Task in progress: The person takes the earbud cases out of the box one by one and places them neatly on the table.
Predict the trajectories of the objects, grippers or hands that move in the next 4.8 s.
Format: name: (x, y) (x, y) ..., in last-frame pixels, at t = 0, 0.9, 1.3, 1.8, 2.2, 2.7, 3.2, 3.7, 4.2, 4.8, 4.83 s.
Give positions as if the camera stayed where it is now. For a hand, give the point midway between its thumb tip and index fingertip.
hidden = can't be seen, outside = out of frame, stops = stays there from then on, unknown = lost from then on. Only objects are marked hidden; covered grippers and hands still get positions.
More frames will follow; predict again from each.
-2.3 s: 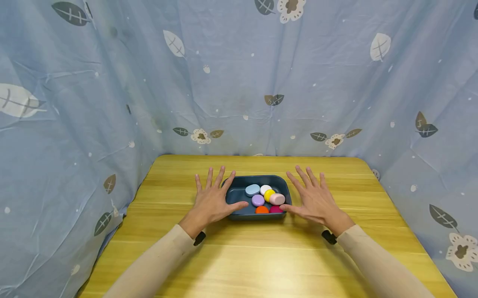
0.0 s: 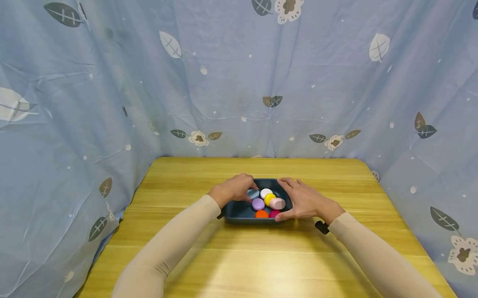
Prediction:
light blue earbud case: (253, 194) (251, 194) (245, 187) (222, 179) (210, 182) (209, 192) stops
left hand: (254, 197) (252, 194) (246, 188) (223, 181) (211, 184) (208, 193) (211, 190) (240, 187) (270, 199) (277, 205) (277, 205)

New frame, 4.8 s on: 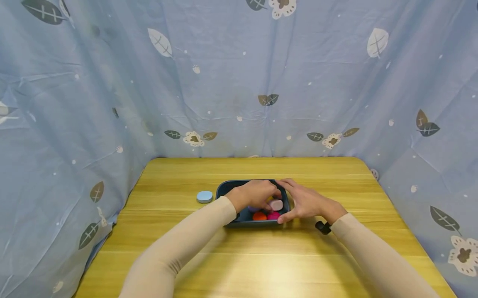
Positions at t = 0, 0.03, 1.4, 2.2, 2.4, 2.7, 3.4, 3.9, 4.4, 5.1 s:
pale pink earbud case: (276, 204) (276, 204) (255, 193) (228, 185) (218, 182) (200, 183) (186, 195) stops
left hand: (274, 207) (274, 207) (257, 196) (229, 187) (218, 185) (201, 184) (186, 195) (186, 197) (197, 188) (243, 190)

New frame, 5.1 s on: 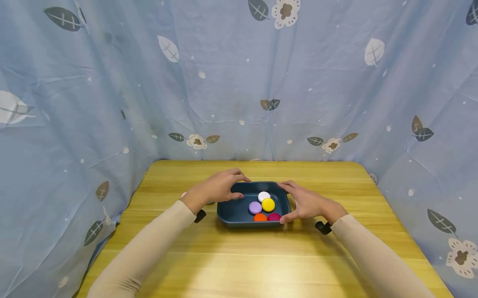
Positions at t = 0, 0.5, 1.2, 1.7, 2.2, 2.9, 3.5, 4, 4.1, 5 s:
yellow earbud case: (268, 204) (268, 204) (269, 203) (262, 196) (236, 191) (205, 200) (204, 213) stops
left hand: (245, 191) (265, 202) (269, 208) (263, 200) (237, 194) (205, 203) (204, 214) (212, 203) (217, 200) (265, 199)

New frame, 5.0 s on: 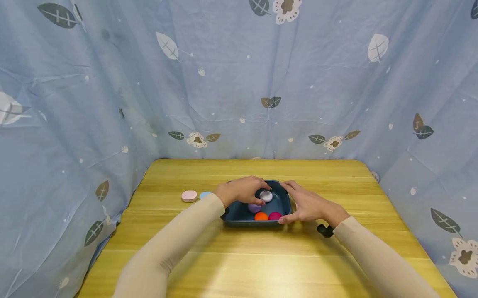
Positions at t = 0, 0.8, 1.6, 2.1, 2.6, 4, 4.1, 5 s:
white earbud case: (266, 196) (268, 201) (251, 192) (219, 193) (193, 202) hidden hidden hidden
left hand: (266, 198) (269, 203) (251, 195) (219, 195) (194, 205) (206, 199) (213, 198) (254, 207)

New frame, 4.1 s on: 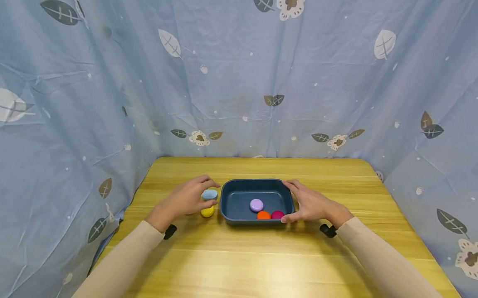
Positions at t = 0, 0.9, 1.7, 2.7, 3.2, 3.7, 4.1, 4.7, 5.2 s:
lavender earbud case: (256, 205) (256, 205) (257, 202) (217, 187) (195, 202) (183, 220) (182, 223) stops
left hand: (215, 196) (256, 205) (257, 206) (218, 190) (195, 204) (184, 222) (182, 226) (188, 213) (223, 201)

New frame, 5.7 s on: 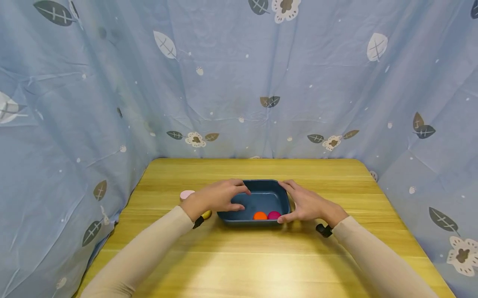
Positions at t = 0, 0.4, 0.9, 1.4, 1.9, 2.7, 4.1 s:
orange earbud case: (260, 216) (260, 216) (260, 216) (260, 216) (261, 216) (258, 210) (210, 206)
left hand: (245, 203) (253, 205) (261, 212) (259, 217) (259, 218) (256, 211) (207, 208)

